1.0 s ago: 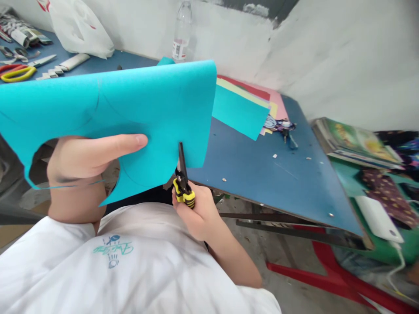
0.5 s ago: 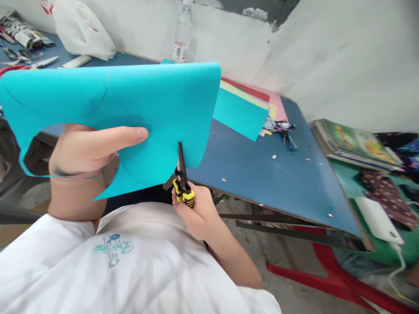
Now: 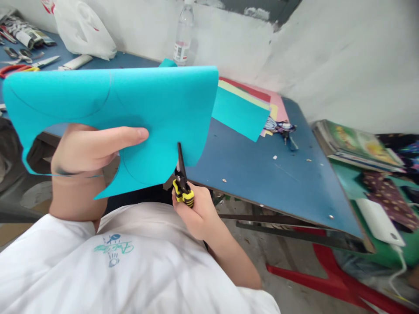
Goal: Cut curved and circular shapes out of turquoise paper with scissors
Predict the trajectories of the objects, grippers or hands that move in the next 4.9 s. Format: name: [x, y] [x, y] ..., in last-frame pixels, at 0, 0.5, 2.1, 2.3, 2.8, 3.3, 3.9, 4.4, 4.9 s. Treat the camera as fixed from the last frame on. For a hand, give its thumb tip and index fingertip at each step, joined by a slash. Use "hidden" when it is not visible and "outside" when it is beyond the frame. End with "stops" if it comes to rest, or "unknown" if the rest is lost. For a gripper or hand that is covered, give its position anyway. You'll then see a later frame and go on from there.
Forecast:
turquoise paper sheet with cutouts: [128, 109] [126, 105] hidden [146, 126] [149, 130] [146, 131] [143, 131] [156, 134] [167, 136]
left hand: [184, 124]/[154, 102] [156, 123]/[152, 102] unknown
right hand: [177, 206]/[177, 205] [174, 207]/[177, 206] [172, 201]/[168, 193] [173, 202]/[169, 192] [174, 201]/[169, 191] [174, 202]/[169, 192] [173, 204]/[169, 195] [173, 205]/[169, 196] [173, 200]/[168, 188]

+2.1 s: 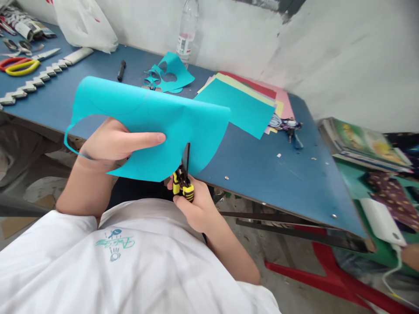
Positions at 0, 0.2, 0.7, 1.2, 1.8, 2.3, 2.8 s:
turquoise paper sheet with cutouts: hidden [150, 122] [152, 125] [150, 127] [147, 127] [160, 130] [171, 132]

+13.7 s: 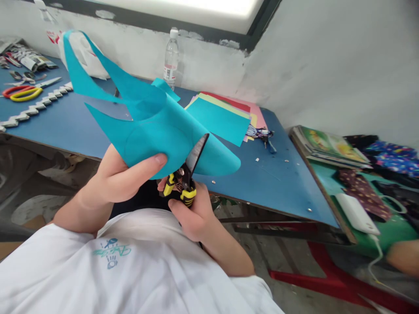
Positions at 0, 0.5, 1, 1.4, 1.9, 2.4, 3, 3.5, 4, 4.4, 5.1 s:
left hand: [164, 164]/[152, 140] [171, 161]/[170, 171] unknown

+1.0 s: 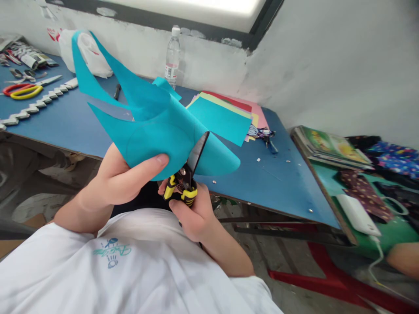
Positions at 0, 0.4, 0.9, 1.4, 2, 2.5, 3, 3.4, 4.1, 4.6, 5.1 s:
turquoise paper sheet with cutouts: [165, 129] [165, 129] [165, 129] [168, 127] [172, 125] [170, 124] [170, 124] [170, 125] [169, 125] [169, 124] [174, 126]

